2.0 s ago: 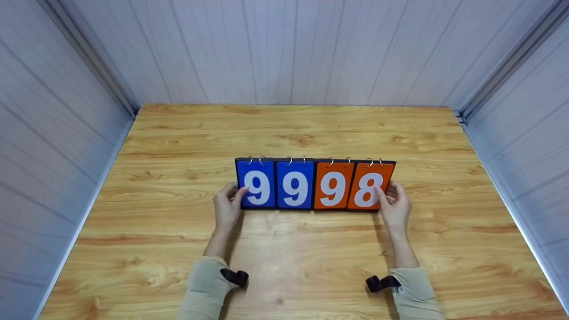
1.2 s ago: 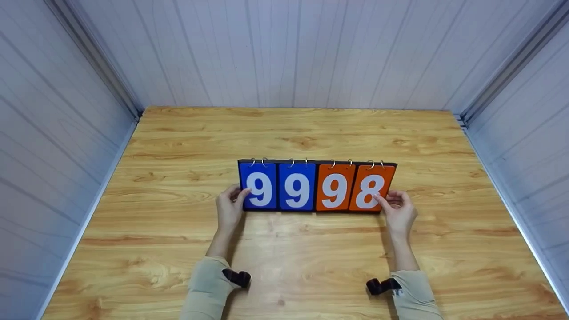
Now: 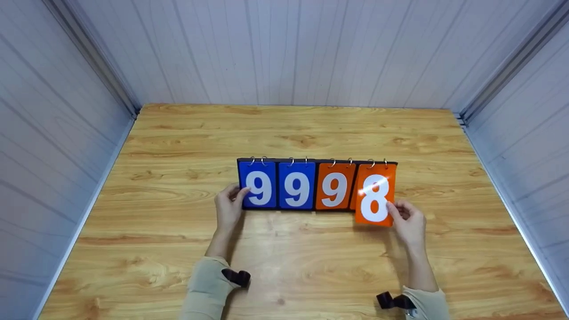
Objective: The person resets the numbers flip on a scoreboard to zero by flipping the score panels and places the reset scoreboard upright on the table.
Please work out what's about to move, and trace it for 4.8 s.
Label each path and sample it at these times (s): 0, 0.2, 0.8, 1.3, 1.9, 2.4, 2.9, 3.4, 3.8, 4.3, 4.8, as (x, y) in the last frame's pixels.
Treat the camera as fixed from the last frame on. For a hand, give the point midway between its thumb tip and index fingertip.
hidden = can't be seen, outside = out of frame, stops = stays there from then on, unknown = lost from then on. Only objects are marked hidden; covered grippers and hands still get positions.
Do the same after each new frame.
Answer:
right hand: (387, 203) (392, 203) (407, 189) (402, 158) (394, 132) (384, 131) (387, 139) (396, 160) (390, 178) (381, 189) (376, 190)

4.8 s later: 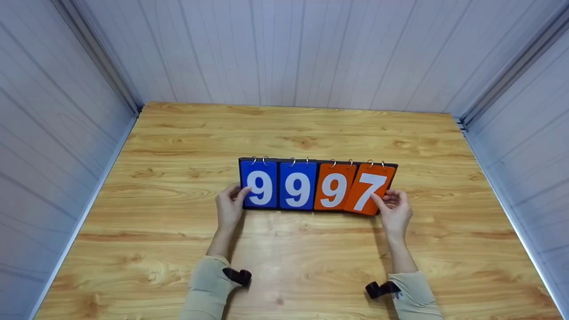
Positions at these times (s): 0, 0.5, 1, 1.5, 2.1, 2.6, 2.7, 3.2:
right hand: (376, 192) (380, 195) (391, 197) (401, 198) (409, 174) (406, 144) (404, 139) (394, 124)

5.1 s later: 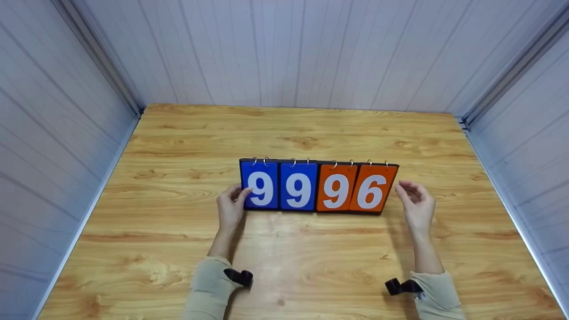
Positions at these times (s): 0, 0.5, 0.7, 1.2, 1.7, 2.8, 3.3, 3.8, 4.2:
right hand: (397, 183) (381, 193) (380, 193) (381, 197) (387, 198) (399, 199) (406, 182) (410, 146) (401, 127)

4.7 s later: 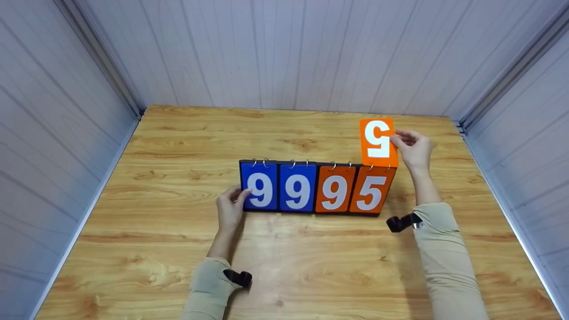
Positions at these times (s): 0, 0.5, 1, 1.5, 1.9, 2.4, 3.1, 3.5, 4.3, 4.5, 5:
right hand: (391, 132) (394, 144) (400, 164) (387, 181) (381, 188) (381, 192) (385, 195) (396, 197) (404, 183) (406, 168) (399, 139)

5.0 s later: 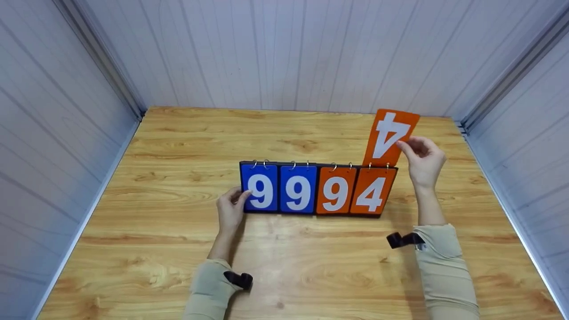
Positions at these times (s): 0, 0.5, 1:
right hand: (400, 139) (390, 135) (382, 145)

